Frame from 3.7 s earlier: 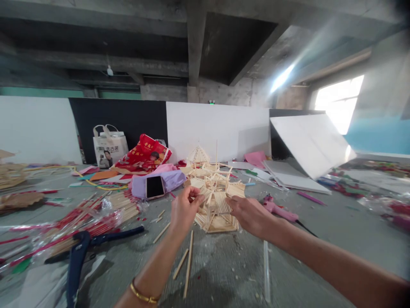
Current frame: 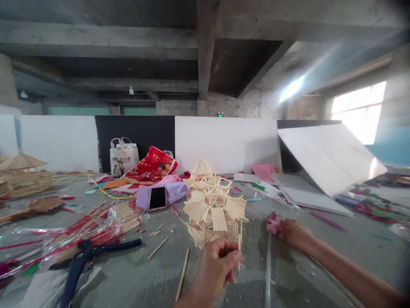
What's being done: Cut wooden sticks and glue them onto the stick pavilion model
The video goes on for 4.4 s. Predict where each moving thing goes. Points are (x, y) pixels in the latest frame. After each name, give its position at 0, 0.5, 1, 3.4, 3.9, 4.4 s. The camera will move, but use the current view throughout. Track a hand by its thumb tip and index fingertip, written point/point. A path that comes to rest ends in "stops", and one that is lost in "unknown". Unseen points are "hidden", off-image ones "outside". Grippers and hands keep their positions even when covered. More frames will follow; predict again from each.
long wooden stick: (183, 273) (183, 273) (183, 273) hidden (176, 282) (174, 279)
short wooden stick: (240, 251) (239, 254) (245, 231) hidden (177, 300) (174, 299)
left hand: (241, 250)/(240, 252) (242, 254)/(242, 261) (245, 261)/(245, 266) unknown
right hand: (280, 232)/(283, 233) (253, 255)/(253, 260) (245, 225)/(249, 235) unknown

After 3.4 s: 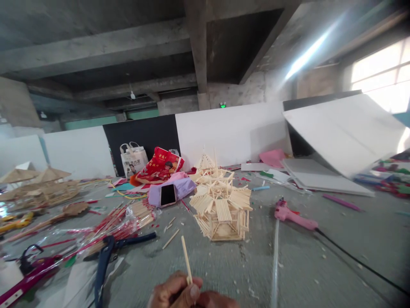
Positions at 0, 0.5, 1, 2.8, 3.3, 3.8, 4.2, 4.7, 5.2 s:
dark blue cutting pliers: (109, 248) (109, 248) (109, 248) (133, 237) (185, 290) (186, 283) (192, 279) (192, 276) (196, 274)
long wooden stick: hidden (183, 268) (182, 266) (93, 299) (154, 280) (167, 272) (167, 272) (167, 270) (156, 246)
short wooden stick: hidden (186, 282) (184, 281) outside (152, 306) (163, 296) (164, 292) (164, 289) (155, 265)

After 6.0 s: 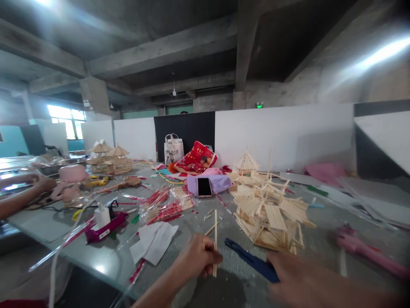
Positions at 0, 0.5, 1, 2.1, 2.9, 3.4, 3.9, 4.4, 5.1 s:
dark blue cutting pliers: (259, 266) (252, 267) (249, 264) (234, 264) (233, 264) (233, 262) hidden hidden (235, 259)
long wooden stick: (216, 241) (220, 247) (219, 247) (204, 251) (204, 251) (207, 240) (210, 233) (208, 227) (210, 231)
short wooden stick: (214, 258) (217, 265) (216, 264) (197, 263) (197, 262) (199, 259) (202, 248) (201, 240) (197, 238)
left hand: (221, 256)/(216, 264) (226, 267)/(218, 273) (224, 266)/(217, 268) (207, 257)/(202, 264) (205, 257)/(200, 266) (207, 249)/(205, 263) (207, 246)/(203, 259) (198, 242)/(201, 250) (204, 242)/(207, 245)
right hand: (279, 289)/(273, 286) (268, 290)/(265, 290) (266, 285)/(261, 286) (224, 265)/(241, 286) (226, 271)/(238, 285) (238, 275)/(243, 282) unknown

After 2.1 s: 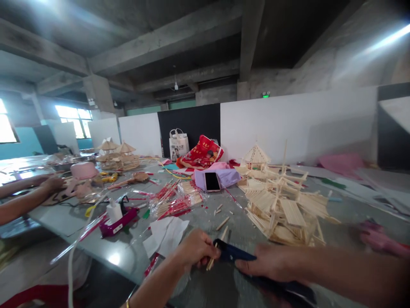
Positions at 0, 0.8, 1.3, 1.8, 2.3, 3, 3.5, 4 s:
dark blue cutting pliers: (250, 261) (249, 261) (251, 260) hidden hidden (253, 257) (265, 252) (263, 260)
long wooden stick: (218, 246) (218, 247) (220, 236) (224, 229) (221, 223) (223, 227) (218, 223) (228, 227)
short wooden stick: (211, 259) (211, 258) (214, 255) (216, 244) (214, 236) (209, 234) (206, 233) (220, 227)
left hand: (221, 253)/(216, 259) (219, 253)/(214, 262) (221, 246)/(219, 259) (221, 242)/(218, 256) (211, 238)/(215, 246) (217, 239)/(221, 241) (213, 231)/(214, 245) (220, 237)/(223, 252)
right hand: (239, 262)/(259, 284) (242, 267)/(257, 283) (257, 273)/(263, 282) unknown

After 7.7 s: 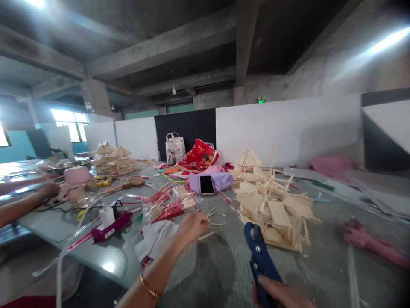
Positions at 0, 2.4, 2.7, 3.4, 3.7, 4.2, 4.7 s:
dark blue cutting pliers: hidden hidden (262, 253) (257, 248) (252, 250) (271, 261) (266, 251)
short wooden stick: hidden (212, 210) (223, 236) (236, 253) (235, 256) (217, 248) (236, 260)
cut wooden stick piece: hidden hidden (228, 241) (240, 245) (240, 253) (219, 244) (240, 256)
left hand: (208, 223)/(206, 229) (213, 218)/(211, 221) (231, 228)/(229, 236) (249, 252)/(243, 263) (245, 261)/(240, 272) (220, 247)/(221, 251) (246, 268)/(244, 264)

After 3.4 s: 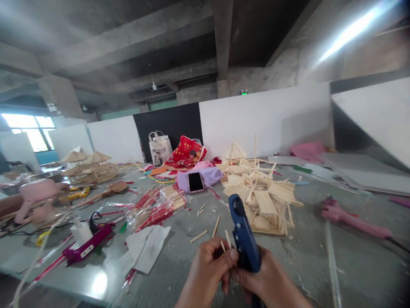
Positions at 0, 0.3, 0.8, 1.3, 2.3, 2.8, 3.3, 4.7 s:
dark blue cutting pliers: (245, 241) (241, 244) (259, 252) (254, 244) (253, 265) (251, 267) (247, 272) (217, 252)
short wooden stick: (224, 251) (224, 254) (206, 248) (224, 260) (203, 246) (204, 247) (212, 271) (183, 259)
cut wooden stick piece: (229, 242) (228, 251) (209, 243) (228, 254) (206, 246) (207, 245) (214, 268) (185, 256)
left hand: (237, 248)/(233, 259) (233, 258)/(230, 270) (209, 246)/(211, 250) (234, 267)/(233, 261) (208, 248)/(206, 257) (210, 248)/(208, 254) (219, 277)/(215, 278) (188, 255)/(184, 262)
right hand: (227, 271)/(231, 268) (226, 277)/(229, 272) (243, 268)/(247, 272) (229, 278)/(236, 273) (242, 278)/(246, 302) (249, 287)/outside (260, 291)/(260, 298) (220, 268)/(233, 277)

